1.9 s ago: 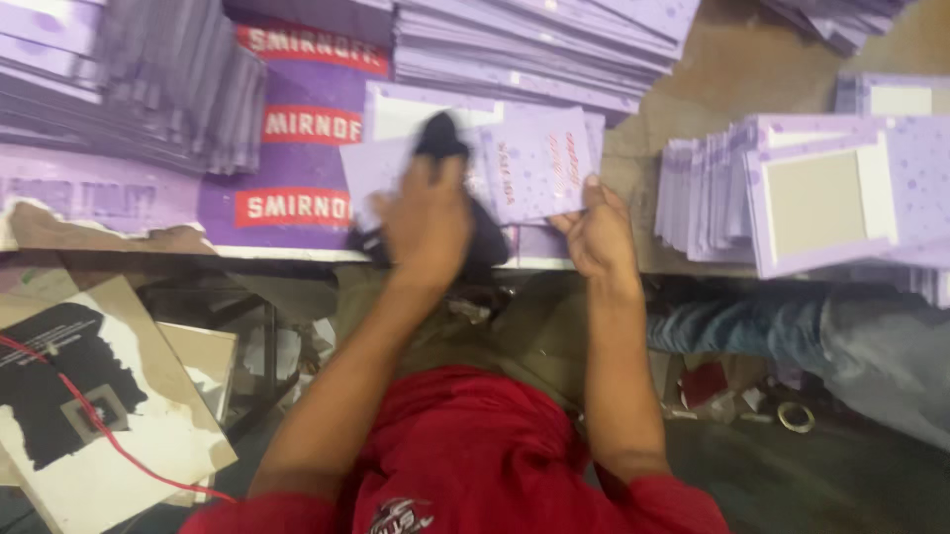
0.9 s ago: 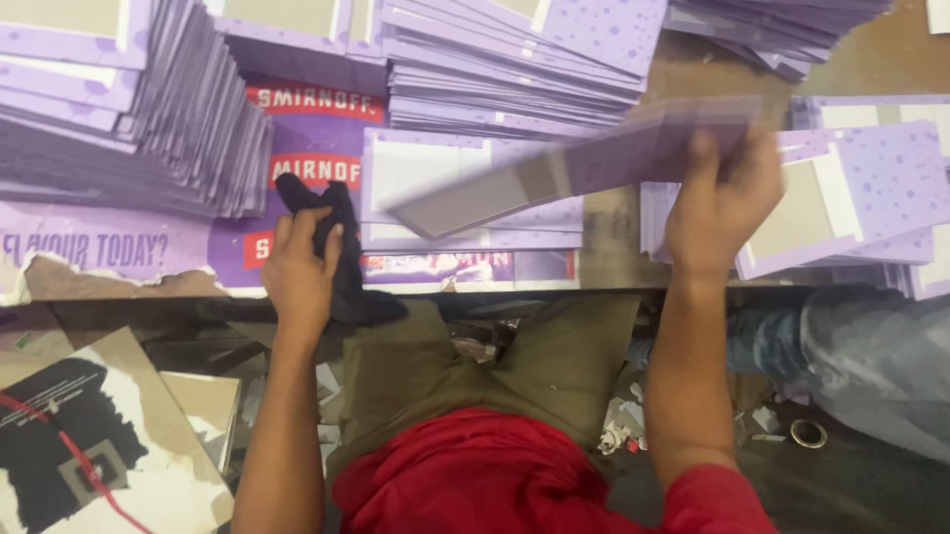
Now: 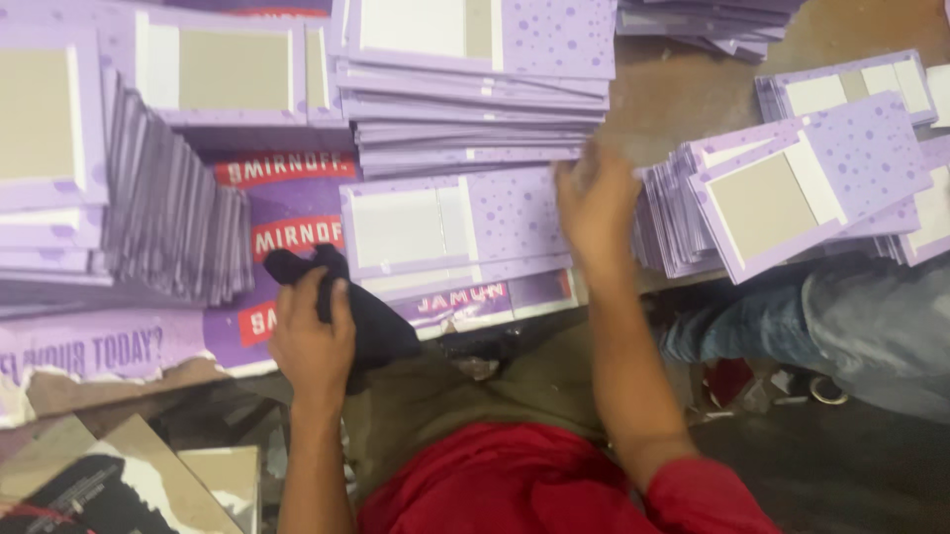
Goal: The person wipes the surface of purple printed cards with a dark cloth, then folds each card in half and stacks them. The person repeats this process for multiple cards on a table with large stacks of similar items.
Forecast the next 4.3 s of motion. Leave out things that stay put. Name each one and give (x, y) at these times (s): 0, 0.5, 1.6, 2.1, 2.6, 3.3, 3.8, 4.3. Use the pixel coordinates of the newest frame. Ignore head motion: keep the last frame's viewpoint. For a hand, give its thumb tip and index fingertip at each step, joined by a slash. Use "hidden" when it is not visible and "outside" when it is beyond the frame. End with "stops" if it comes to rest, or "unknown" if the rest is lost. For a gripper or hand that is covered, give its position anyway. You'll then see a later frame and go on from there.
dark cloth: (350, 309) (409, 326) (414, 317) (414, 325) (418, 327) (437, 320) (446, 311) (446, 311)
purple printed card: (457, 223) (483, 234) (493, 225) stops
left hand: (345, 285)/(322, 266) (402, 294)/(353, 249) (399, 289)/(353, 244) (401, 289)/(353, 246) (401, 288)/(354, 245) (406, 289)/(363, 239) (557, 282)/(558, 183) (554, 277)/(567, 188)
right hand: (559, 168)/(587, 142) (548, 230)/(571, 214) (551, 231)/(586, 216) (552, 226)/(586, 201) (547, 226)/(581, 207) (551, 223)/(580, 206) (545, 227)/(575, 210) (575, 220)/(569, 211)

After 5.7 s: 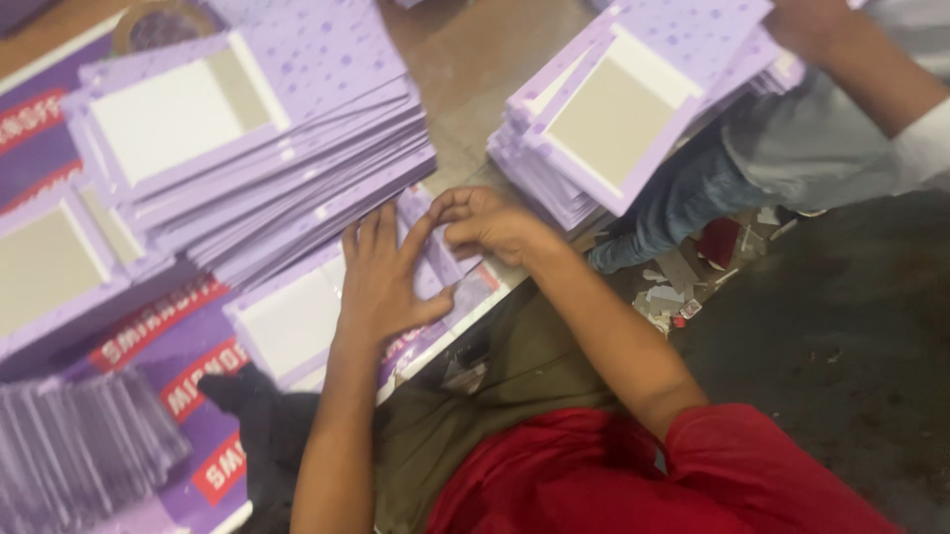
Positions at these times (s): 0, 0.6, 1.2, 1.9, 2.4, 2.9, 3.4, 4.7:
dark cloth: (267, 438) (267, 438) (267, 438) (303, 423) (412, 282) (416, 292) (424, 431) (361, 342)
purple printed card: (344, 289) (314, 313) outside hidden hidden hidden hidden hidden
purple printed card with scuff: hidden (353, 305) (353, 305) (348, 315) (342, 316) (340, 302) (265, 364) (339, 321)
left hand: (450, 292)/(432, 207) (402, 333)/(311, 248) (223, 490)/(21, 383) (307, 414)/(242, 424) (427, 280)/(412, 243) (433, 273)/(431, 255) (390, 430)/(396, 412) (317, 333)/(308, 314)
right hand: (449, 238)/(436, 215) (458, 239)/(451, 218) (452, 238)/(446, 214) (442, 237)/(425, 237) (449, 235)/(437, 243) (455, 225)/(440, 233) (438, 296)/(431, 296) (448, 250)/(430, 249)

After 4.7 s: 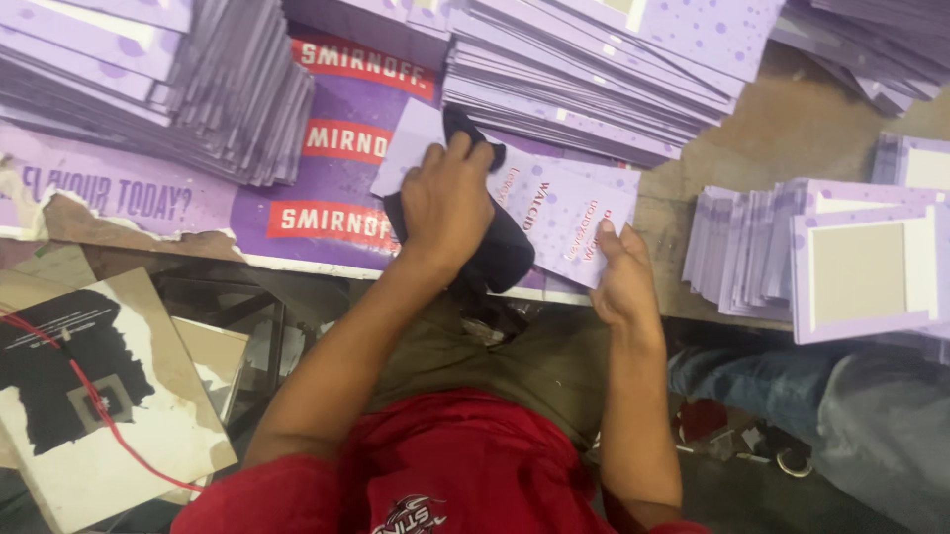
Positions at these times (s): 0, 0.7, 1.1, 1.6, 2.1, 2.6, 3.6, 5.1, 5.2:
dark cloth: (478, 223) (440, 331) (294, 209) (345, 210) stops
purple printed card with scuff: (508, 193) (507, 195) (542, 202) (590, 217) (683, 240) (705, 235) (684, 237) (688, 295) (681, 302)
left hand: (471, 184)/(482, 164) (451, 320)/(461, 307) (381, 186)/(346, 131) (544, 224)/(538, 196) (641, 209)/(628, 174) (648, 223)/(636, 183) (637, 231)/(632, 163) (645, 308)/(602, 231) (634, 317)/(602, 243)
right hand: (605, 224)/(587, 210) (604, 219)/(588, 199) (653, 246)/(634, 218) (653, 302)/(642, 273) (649, 349)/(640, 321) (621, 350)/(605, 324) (608, 355)/(597, 331) (662, 306)/(632, 282) (674, 317)/(641, 290)

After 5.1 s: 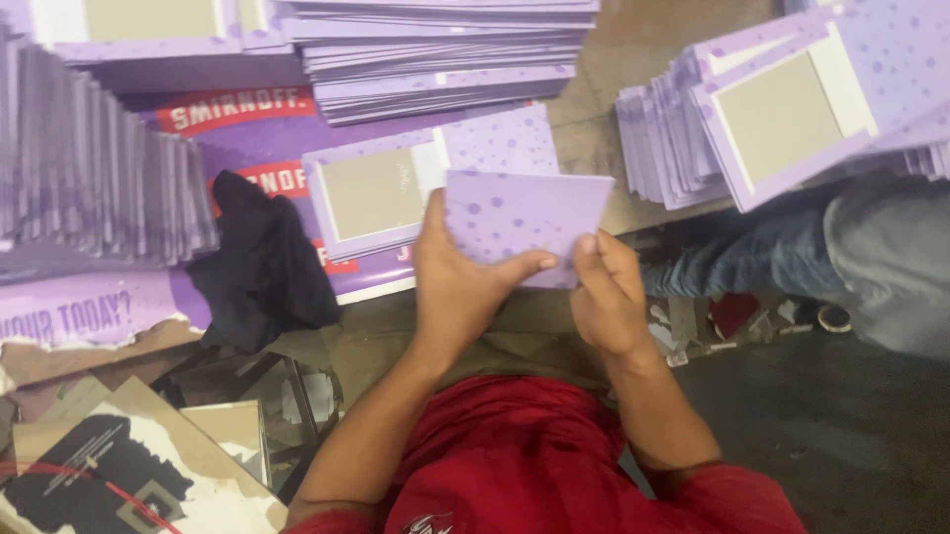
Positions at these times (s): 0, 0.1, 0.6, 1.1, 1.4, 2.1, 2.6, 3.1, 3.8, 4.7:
dark cloth: (264, 267) (264, 267) (264, 267) (264, 267) (264, 267) (264, 267) (264, 267) (264, 267) (264, 267) (221, 326)
purple printed card with scuff: (522, 237) (533, 244) (540, 262) (506, 278) (539, 268) (544, 267) (524, 274) (496, 278) (463, 293) (315, 271)
left hand: (554, 253)/(488, 194) (550, 266)/(496, 205) (562, 284)/(495, 211) (512, 302)/(466, 228) (512, 309)/(491, 223) (524, 307)/(513, 227) (509, 298)/(496, 248) (488, 304)/(473, 268) (306, 290)/(290, 267) (225, 344)/(193, 316)
right hand: (583, 242)/(551, 229) (599, 248)/(564, 233) (599, 274)/(567, 260) (534, 303)/(533, 276) (549, 287)/(553, 255) (551, 271)/(555, 242) (533, 286)/(537, 251) (509, 295)/(506, 258) (466, 300)/(467, 267) (300, 259)/(283, 180)

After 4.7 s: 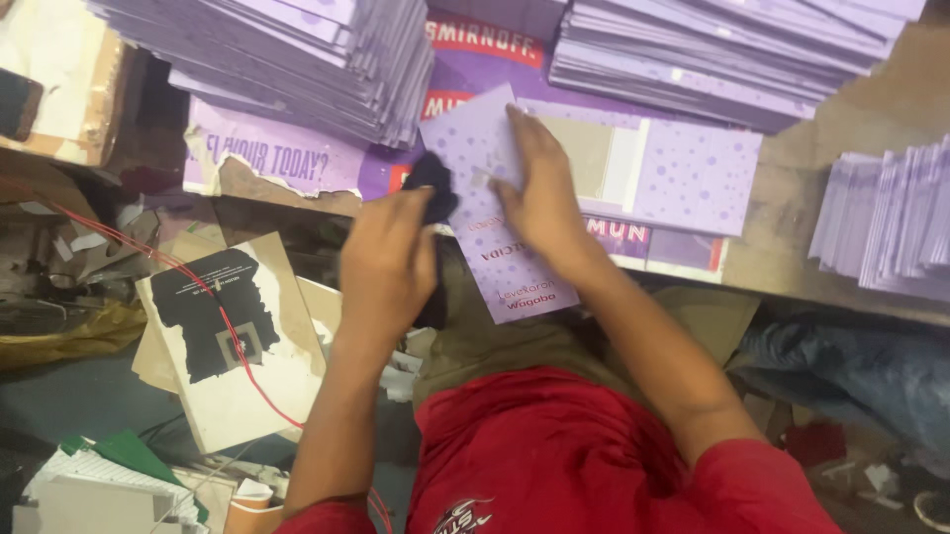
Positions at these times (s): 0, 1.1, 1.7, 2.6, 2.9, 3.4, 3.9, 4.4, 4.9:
dark cloth: (425, 215) (437, 175) (445, 183) (446, 182) (433, 207) (432, 203) (427, 203) (423, 209) (432, 213)
left hand: (423, 231)/(419, 194) (486, 172)/(489, 167) (485, 188)/(487, 181) (477, 182)/(483, 181) (460, 237)/(466, 229) (458, 237)/(463, 230) (471, 233)/(460, 229) (474, 238)/(462, 222) (480, 240)/(477, 223)
right hand: (490, 192)/(513, 117) (484, 232)/(532, 150) (483, 231)/(533, 148) (481, 236)/(529, 150) (485, 239)/(531, 148) (483, 237)/(532, 148) (484, 235)/(529, 147) (493, 234)/(529, 150) (498, 231)/(528, 145)

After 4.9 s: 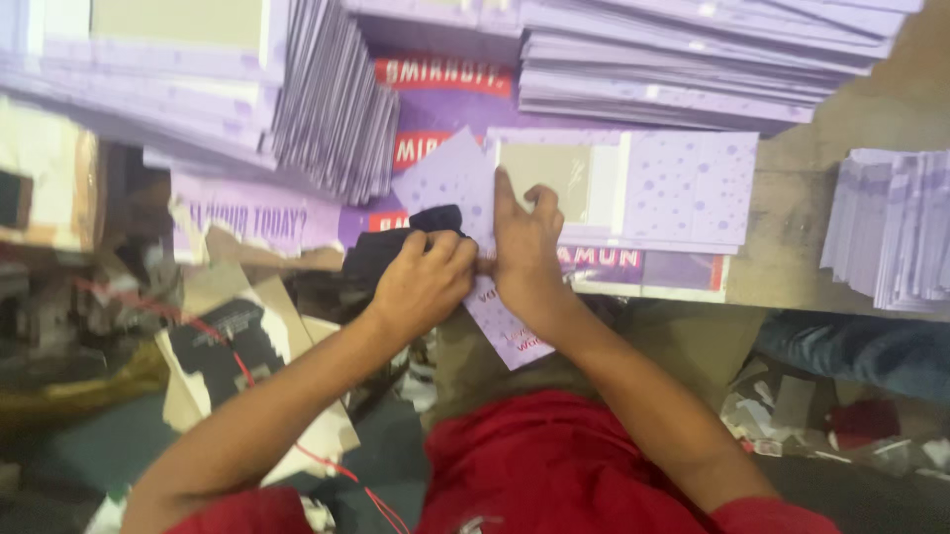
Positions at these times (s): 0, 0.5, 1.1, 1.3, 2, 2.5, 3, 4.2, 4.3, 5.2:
dark cloth: (408, 242) (395, 241) (437, 312) (472, 357) (459, 227) (476, 257) (504, 255) (551, 312) (511, 267) (585, 342)
purple printed card with scuff: (479, 248) (475, 248) (469, 236) (469, 236) (488, 252) (492, 285) (502, 271) (515, 274) (516, 268) (544, 281)
left hand: (460, 268)/(456, 250) (452, 259)/(444, 253) (394, 277)/(360, 244) (492, 420)/(464, 329) (447, 253)/(481, 207) (486, 282)/(489, 222) (506, 289)/(510, 236) (552, 317)/(558, 271) (523, 282)/(512, 238) (584, 378)/(588, 313)
right hand: (479, 255)/(502, 165) (472, 258)/(504, 166) (458, 313)/(457, 283) (480, 294)/(462, 298) (491, 255)/(526, 234) (530, 229)/(496, 228) (564, 237)/(507, 233) (604, 296)/(566, 263) (605, 300)/(581, 266) (639, 303)/(586, 274)

